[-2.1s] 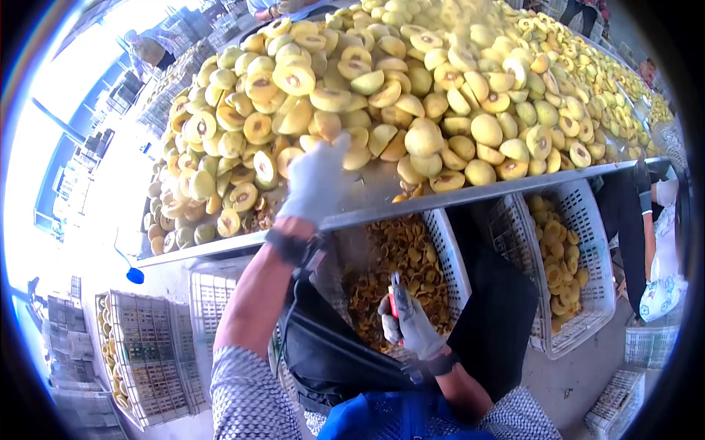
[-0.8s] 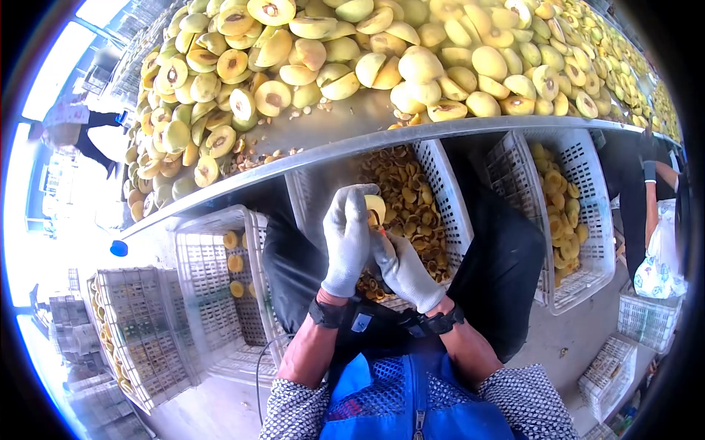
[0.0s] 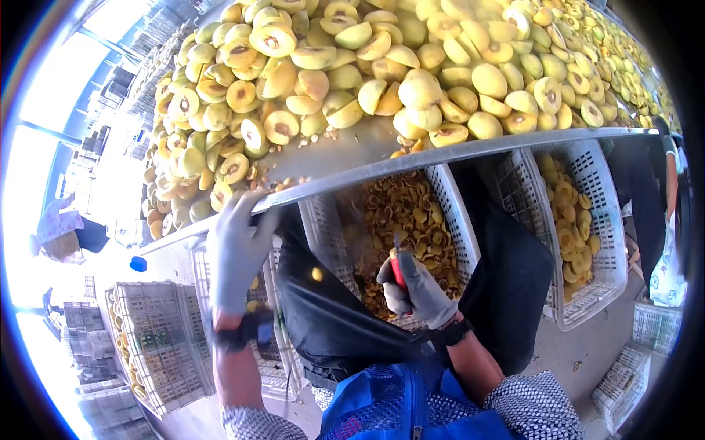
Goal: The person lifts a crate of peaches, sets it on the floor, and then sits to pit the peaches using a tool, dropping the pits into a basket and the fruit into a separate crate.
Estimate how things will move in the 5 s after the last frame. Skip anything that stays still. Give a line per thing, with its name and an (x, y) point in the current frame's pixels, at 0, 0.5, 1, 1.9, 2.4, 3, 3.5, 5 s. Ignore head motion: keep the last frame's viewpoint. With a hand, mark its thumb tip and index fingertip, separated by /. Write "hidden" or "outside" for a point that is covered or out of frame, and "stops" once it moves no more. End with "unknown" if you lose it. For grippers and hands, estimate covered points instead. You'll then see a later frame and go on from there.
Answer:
red-handled pitting tool: (397, 265) (414, 242) (410, 226) (383, 254) (400, 247) (395, 263) (401, 261) (386, 300)
yellow peach half: (345, 114) (345, 114) (341, 167) (370, 244) (372, 242) (373, 246) (387, 244) (403, 274)
left hand: (275, 211)/(266, 194) (322, 141)/(312, 129) (338, 188)/(339, 151) (343, 221)/(371, 222) (350, 231)/(365, 217) (356, 235)/(357, 221) (375, 236)/(383, 227) (397, 258)/(418, 266)
right hand: (408, 253)/(385, 281) (421, 234)/(394, 257) (416, 218)/(389, 232) (375, 267)/(381, 267) (386, 256)/(392, 259) (383, 270)/(385, 271) (393, 264)/(386, 266) (399, 284)/(378, 317)

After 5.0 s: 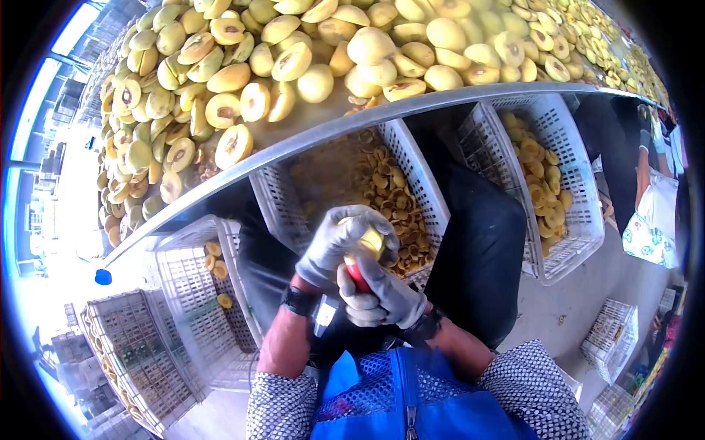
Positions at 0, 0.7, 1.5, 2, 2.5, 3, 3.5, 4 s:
red-handled pitting tool: (355, 272) (359, 253) (336, 218) (347, 218) (348, 225) (351, 221) (344, 229) (342, 235)
yellow peach half: (233, 146) (232, 138) (299, 206) (325, 201) (337, 205) (325, 210) (325, 216) (322, 228)
left hand: (360, 222)/(385, 230) (245, 142)/(235, 130) (274, 198)/(298, 178) (305, 192)/(321, 177) (327, 182)/(338, 190) (310, 181)/(335, 182) (301, 190)/(332, 194) (333, 188)/(335, 214)
right hand: (367, 252)/(349, 291) (364, 241)/(350, 272) (323, 232)/(323, 239) (333, 230)/(333, 231) (337, 233)/(336, 236) (335, 228)/(335, 234) (336, 241)/(348, 236) (332, 246)/(343, 242)

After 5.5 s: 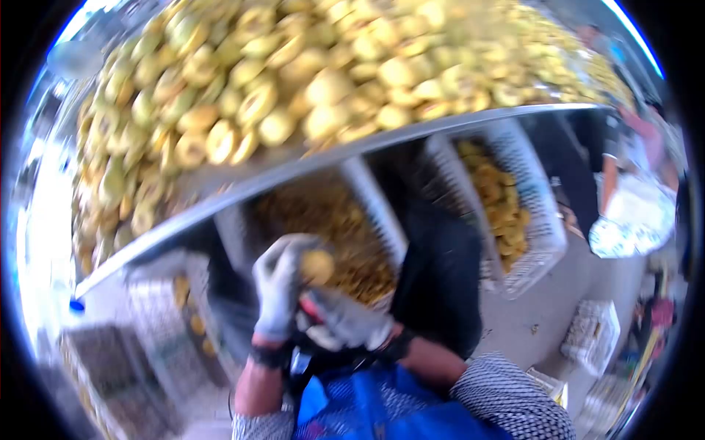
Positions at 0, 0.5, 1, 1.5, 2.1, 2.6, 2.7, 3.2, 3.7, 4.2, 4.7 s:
red-handled pitting tool: (308, 306) (304, 304) (312, 271) (317, 272) (293, 262) (297, 268) (301, 289) (306, 300) (312, 276) (281, 227) (287, 239)
yellow peach half: (316, 265) (301, 273) hidden hidden hidden hidden hidden hidden hidden hidden hidden
yellow peach half: (220, 142) (220, 142) (220, 142) (217, 144) (266, 244) (294, 249) (302, 257) (305, 266) hidden hidden hidden
yellow peach half: (245, 145) (245, 145) (245, 145) (245, 145) (245, 145) (245, 145) (245, 145) (245, 145) (245, 145) (230, 211) (263, 228)
left hand: (299, 247)/(316, 247) (271, 244)/(303, 247) (153, 303)/(148, 301) (221, 156)/(217, 131) (228, 239)/(257, 218) (280, 226)/(294, 234) (296, 234)/(301, 241) (275, 237)/(313, 248) (219, 166)/(205, 144) (227, 197)/(235, 175) (256, 220)/(261, 205)
right hand: (308, 293)/(308, 325) (298, 309)/(300, 330) (309, 264)/(305, 292) (317, 265)/(314, 294) (283, 277)/(288, 273) (287, 282)/(291, 281) (294, 279)/(292, 296) (320, 278)/(309, 323) (317, 257)/(304, 287) (273, 239)/(274, 249) (279, 252)/(281, 270)

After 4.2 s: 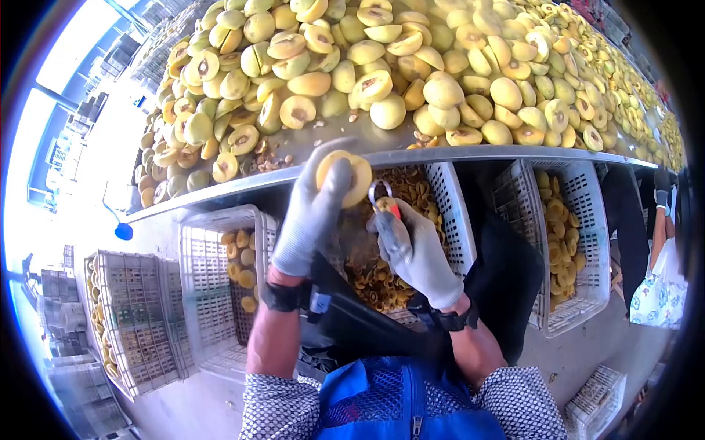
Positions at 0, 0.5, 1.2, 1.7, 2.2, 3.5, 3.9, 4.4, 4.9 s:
red-handled pitting tool: (388, 207) (385, 219) (378, 279) (401, 281) (398, 260) (389, 243) (380, 273) (387, 284) (385, 289)
yellow peach half: (344, 178) (367, 203) (387, 251) (359, 248) hidden hidden hidden hidden hidden
yellow peach half: (297, 111) (297, 111) (297, 111) (297, 111) (300, 109) (390, 228) (387, 244) (400, 254) (396, 257)
left hand: (351, 164)/(353, 147) (366, 193)/(370, 182) (406, 238)/(405, 243) (336, 214)/(369, 222) (298, 114)/(286, 96) (398, 204)/(387, 215) (400, 230)/(401, 235) (413, 235)/(417, 246) (382, 221)/(412, 245)
right hand: (379, 216)/(373, 225) (375, 230)/(369, 247) (391, 260)/(371, 298) (421, 265)/(395, 305) (406, 248)/(383, 274) (379, 251)/(380, 267) (385, 256)/(374, 291) (404, 263)/(378, 302) (405, 270)/(376, 310)

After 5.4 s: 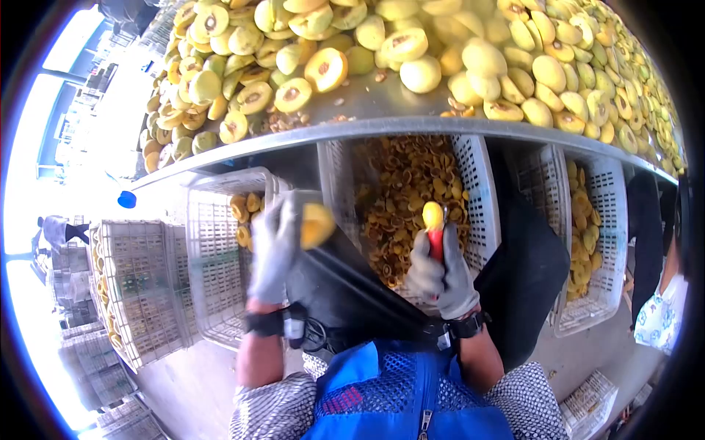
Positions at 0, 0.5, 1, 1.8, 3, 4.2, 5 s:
red-handled pitting tool: (435, 240) (412, 247) (380, 199) (384, 258) (402, 285) (420, 193) (418, 200)
yellow peach half: (292, 95) (296, 93) (364, 175) (395, 225) (413, 250) hidden hidden
yellow peach half: (326, 69) (326, 69) (326, 69) (326, 69) (326, 69) (342, 86) (399, 171)
left hand: (300, 198)/(308, 201) (304, 96)/(290, 84) (342, 156)/(366, 148) (412, 206)/(415, 217) (399, 210)/(431, 241) (345, 87)/(326, 72) (381, 157)/(387, 137)
right hand: (460, 228)/(424, 253) (419, 234)/(394, 251) (372, 210)/(372, 216) (407, 237)/(373, 279) (427, 266)/(389, 308) (424, 201)/(404, 206) (409, 204)/(406, 208)

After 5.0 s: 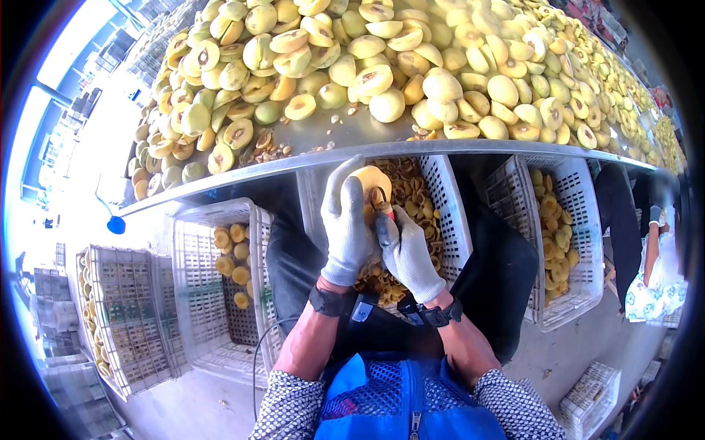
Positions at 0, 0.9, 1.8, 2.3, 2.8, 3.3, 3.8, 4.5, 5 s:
red-handled pitting tool: (389, 213) (390, 268) (391, 183) (389, 229) (377, 259) (395, 242) (335, 230) (348, 254) (387, 257)
yellow peach half: (371, 189) (402, 233) hidden hidden hidden hidden hidden hidden hidden
yellow peach half: (300, 107) (300, 107) (344, 155) (350, 216) (382, 225) (240, 239) hidden hidden hidden
yellow peach half: (220, 159) (220, 159) (220, 159) (220, 159) (220, 159) (220, 159) (237, 169) (354, 219) (311, 237)
left hand: (355, 176)/(360, 161) (392, 207)/(417, 213) (337, 181)/(346, 136) (332, 197)/(352, 195) (386, 205)/(394, 215) (225, 200)/(227, 201) (238, 157)/(228, 145) (351, 187)/(363, 205) (296, 202)/(319, 209)
right hand: (382, 217)/(379, 222) (411, 249)/(384, 290) (388, 187)/(372, 196) (380, 236)/(374, 237) (382, 241)/(363, 271) (411, 229)/(382, 254) (335, 232)/(324, 249) (353, 234)/(335, 266) (405, 236)/(380, 274)

